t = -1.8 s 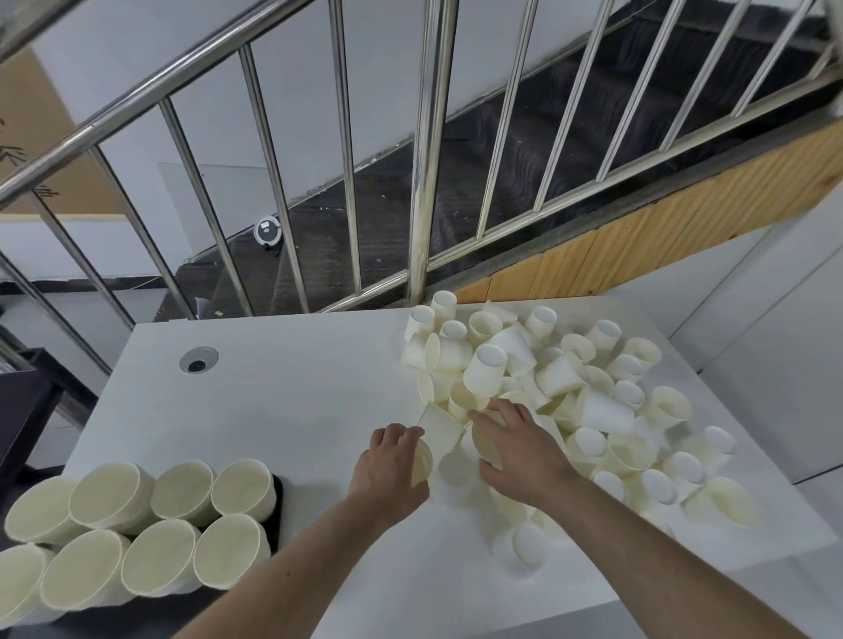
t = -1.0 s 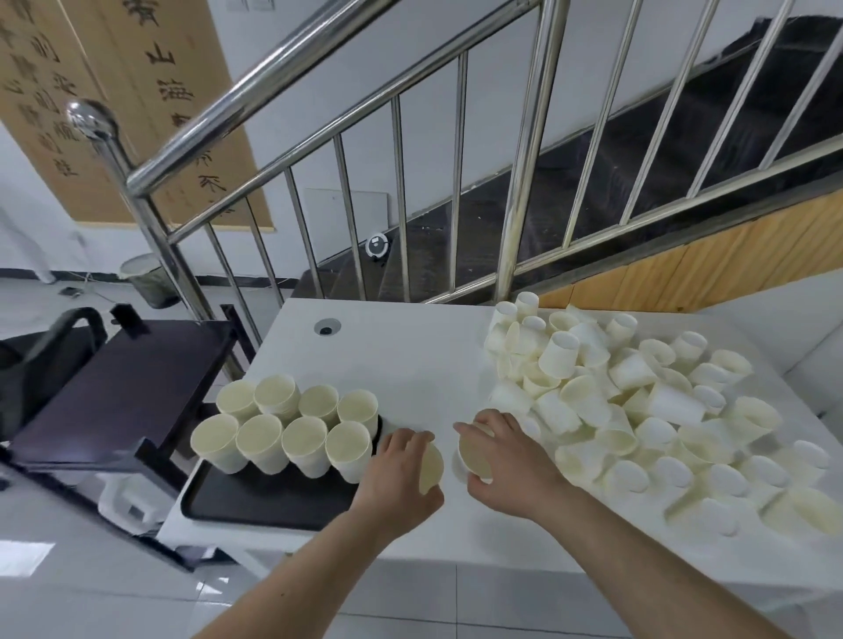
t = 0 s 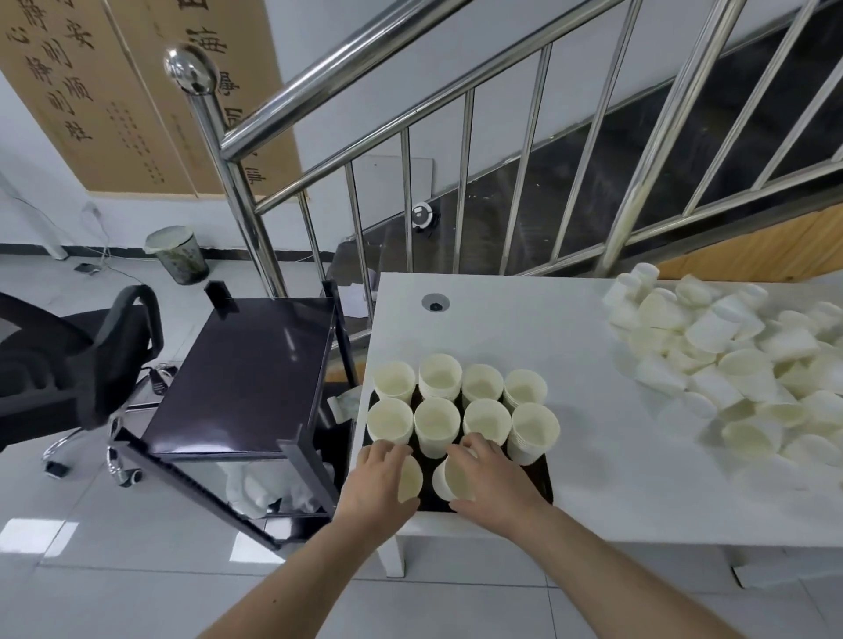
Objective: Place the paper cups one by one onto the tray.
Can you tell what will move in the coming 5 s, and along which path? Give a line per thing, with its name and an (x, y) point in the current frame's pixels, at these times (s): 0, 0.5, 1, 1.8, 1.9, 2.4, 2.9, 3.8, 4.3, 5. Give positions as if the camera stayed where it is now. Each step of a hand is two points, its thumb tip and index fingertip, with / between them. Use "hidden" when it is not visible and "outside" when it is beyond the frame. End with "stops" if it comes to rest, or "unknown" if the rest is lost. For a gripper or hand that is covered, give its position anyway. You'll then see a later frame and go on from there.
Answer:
white paper cup: (403, 480) (394, 475) (388, 472) (384, 470) stops
white paper cup: (452, 480) (435, 479) (431, 474) stops
white paper cup: (713, 328) (713, 328) (713, 328) (713, 328) (713, 328) (713, 328) (713, 328) (710, 327) (731, 307) (695, 325)
left hand: (420, 490)/(412, 436) (412, 487)/(403, 431) (402, 483)/(386, 443) (435, 462)/(413, 427) (457, 459)/(436, 421) (670, 468)/(644, 424) (735, 410)/(715, 372) (700, 334)/(683, 307) (766, 312)/(723, 278) (731, 331)/(697, 285)
right hand: (452, 495)/(444, 441) (430, 497)/(424, 445) (433, 491)/(435, 457) (451, 479)/(459, 443) (474, 473)/(483, 439) (691, 466)/(687, 426) (772, 416)/(773, 381) (713, 317)/(714, 298) (757, 289)/(739, 296) (723, 318)/(706, 311)

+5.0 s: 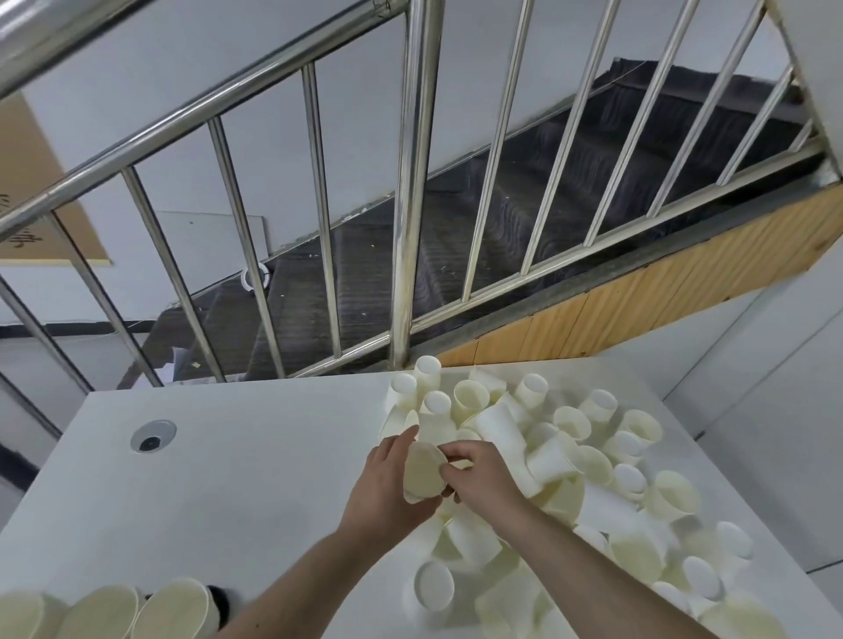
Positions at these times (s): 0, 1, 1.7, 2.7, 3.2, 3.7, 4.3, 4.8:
white paper cup: (424, 472) (335, 465) (359, 475) outside outside outside stops
white paper cup: hidden (418, 433) (429, 443) outside outside outside outside outside
left hand: (445, 493)/(416, 424) (349, 479)/(325, 423) (368, 492)/(353, 437) outside outside outside outside outside
right hand: (444, 468)/(428, 457) (417, 439)/(396, 426) (424, 461)/(413, 409) outside/(290, 636) outside outside outside outside

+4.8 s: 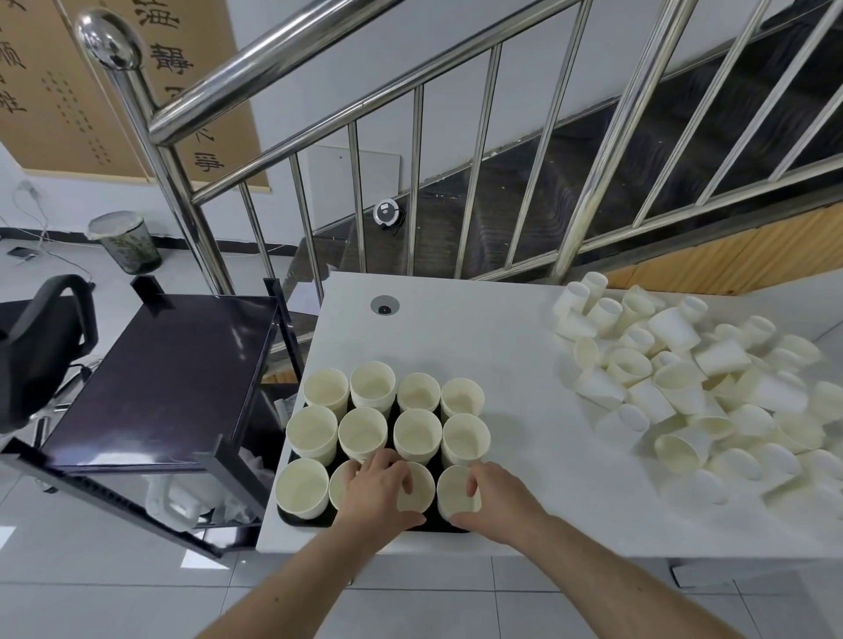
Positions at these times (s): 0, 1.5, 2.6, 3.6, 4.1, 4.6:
white paper cup: (591, 354) (591, 354) (607, 349) (649, 354) (674, 379) (632, 432)
white paper cup: (628, 366) (628, 366) (663, 372) (699, 371) (710, 387) (651, 425)
left hand: (426, 514)/(409, 481) (677, 441)/(662, 413) (630, 375)/(645, 348) (653, 364)/(654, 327) (676, 393)/(672, 344) (635, 447)/(624, 387)
right hand: (451, 517)/(471, 490) (706, 435)/(706, 396) (675, 390)/(662, 357) (699, 380)/(690, 339) (712, 397)/(707, 347) (658, 444)/(648, 382)

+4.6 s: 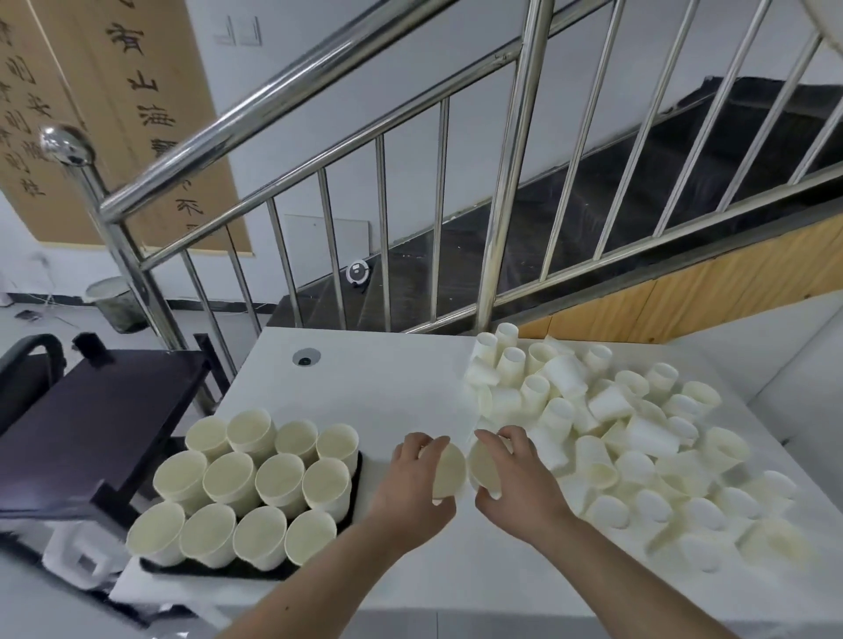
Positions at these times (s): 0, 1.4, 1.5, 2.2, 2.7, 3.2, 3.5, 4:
white paper cup: (447, 472) (120, 507) (123, 510) (142, 529) stops
white paper cup: (486, 466) (191, 509) (191, 513) (197, 532) (198, 533) (204, 543) stops
left hand: (450, 487)/(447, 427) (139, 520)/(139, 461) (140, 524)/(141, 466) (157, 546)/(165, 492) (156, 547)/(167, 496) (179, 503)/(182, 472) (239, 490)/(243, 455) (422, 516)/(423, 480)
right hand: (479, 484)/(477, 424) (170, 531)/(187, 472) (172, 532)/(187, 477) (187, 547)/(201, 492) (192, 547)/(200, 490) (193, 524)/(210, 466) (241, 510)/(255, 452) (447, 532)/(454, 475)

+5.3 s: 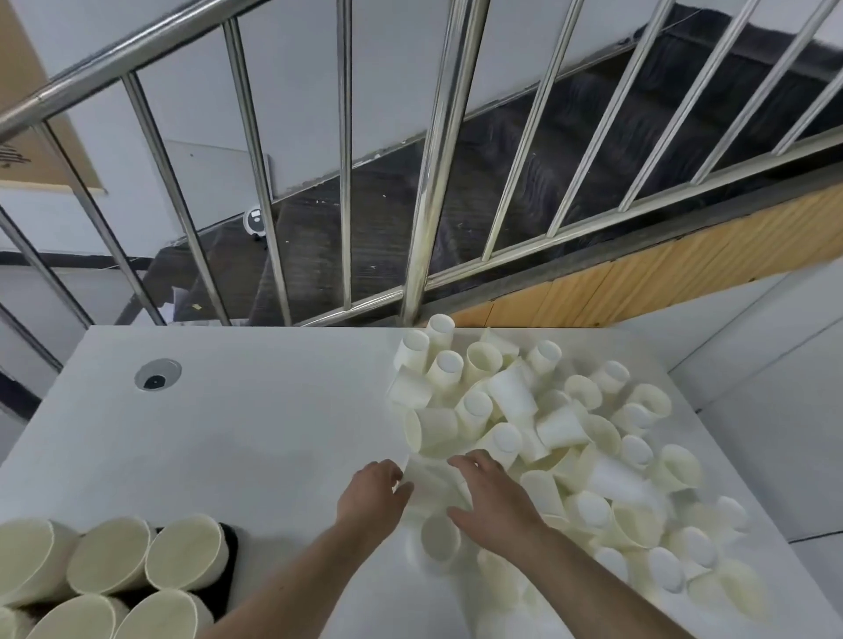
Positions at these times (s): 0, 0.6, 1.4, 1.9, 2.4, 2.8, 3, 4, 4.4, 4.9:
white paper cup: (436, 484) (421, 452) (368, 506) (359, 505) (349, 504) (363, 506) (370, 507) (369, 517) (371, 584) outside
white paper cup: (436, 543) (436, 543) (439, 538) (426, 479) (424, 473) (428, 488) (423, 498) (418, 508) (429, 546) outside
left hand: (409, 474)/(401, 474) (425, 449)/(416, 424) (378, 524)/(380, 468) (434, 513)/(405, 433) (437, 496)/(425, 428) (415, 509)/(402, 435) (390, 527)/(378, 456) (376, 528)/(381, 467) (381, 583)/(375, 501) outside/(254, 572)
right hand: (446, 497)/(447, 449) (417, 483)/(425, 442) (422, 570)/(415, 503) (452, 459)/(451, 449) (433, 454)/(436, 452) (453, 481)/(443, 483) (447, 490)/(434, 488) (413, 524)/(402, 465) (426, 567)/(412, 492) outside/(302, 577)

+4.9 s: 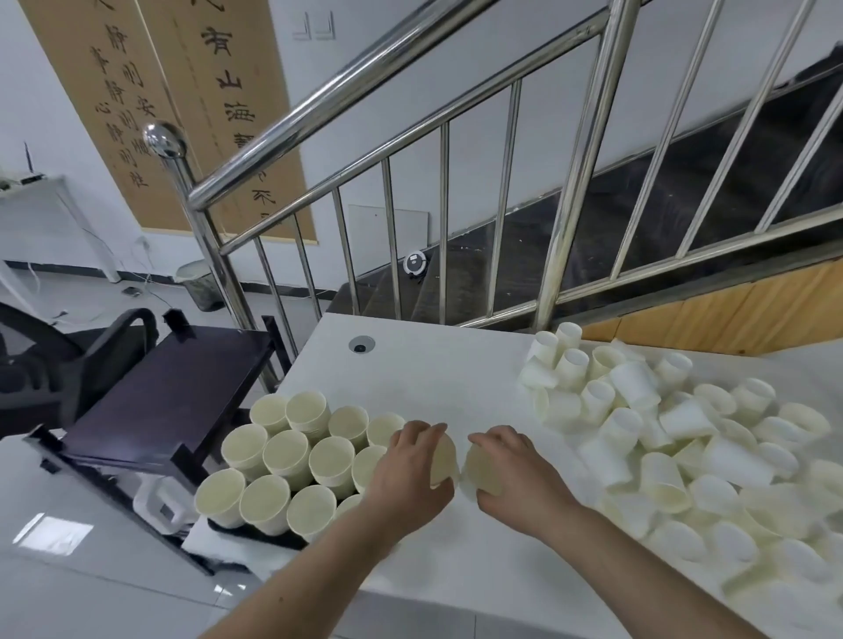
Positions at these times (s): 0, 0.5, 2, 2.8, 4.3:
white paper cup: (439, 460) (278, 450) (193, 489) (185, 489) hidden
white paper cup: (482, 468) (322, 466) (236, 497) (232, 520) hidden
left hand: (451, 472)/(444, 414) (305, 463)/(307, 407) (216, 502)/(228, 462) (288, 466)/(296, 432) (549, 425)/(548, 403)
right hand: (484, 483)/(470, 428) (331, 483)/(331, 429) (248, 513)/(260, 468) (298, 476)/(313, 432) (590, 450)/(608, 428)

